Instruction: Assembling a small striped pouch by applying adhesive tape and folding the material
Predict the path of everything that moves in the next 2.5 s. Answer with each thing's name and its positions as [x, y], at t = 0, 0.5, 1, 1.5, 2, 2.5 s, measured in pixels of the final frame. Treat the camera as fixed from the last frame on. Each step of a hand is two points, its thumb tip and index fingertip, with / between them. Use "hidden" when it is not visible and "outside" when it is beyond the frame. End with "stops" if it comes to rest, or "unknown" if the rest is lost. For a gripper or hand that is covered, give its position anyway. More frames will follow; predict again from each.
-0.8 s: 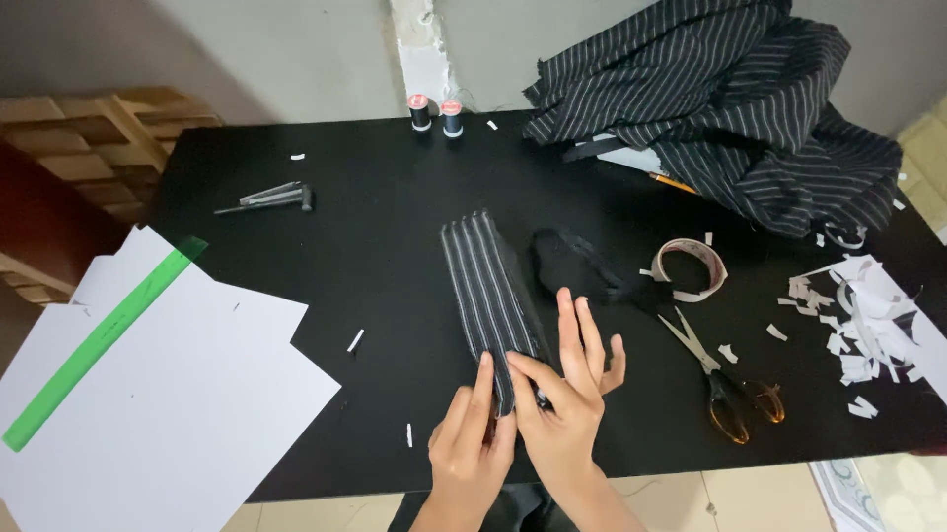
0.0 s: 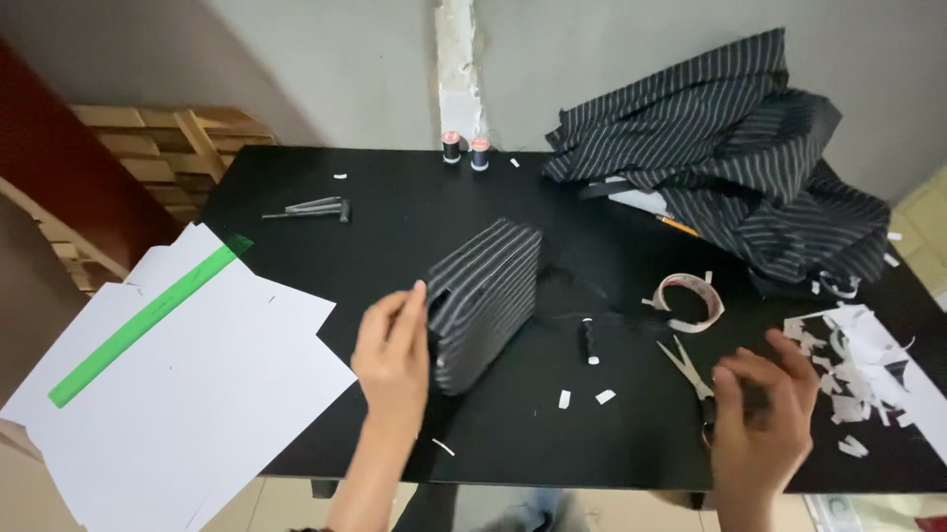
small black pinstriped pouch: [482, 303] [434, 243] [404, 257] [387, 290] [411, 272] [445, 286]
left hand: [416, 307]/[419, 286] [384, 238]/[379, 253] [373, 311]/[371, 314] [344, 361]/[336, 358] [413, 321]/[426, 274] [399, 380]/[389, 333]
right hand: [723, 369]/[730, 374] [618, 387]/[626, 360] [620, 357]/[624, 331] [649, 320]/[652, 330] [661, 333]/[661, 313] [424, 387]/[465, 299]

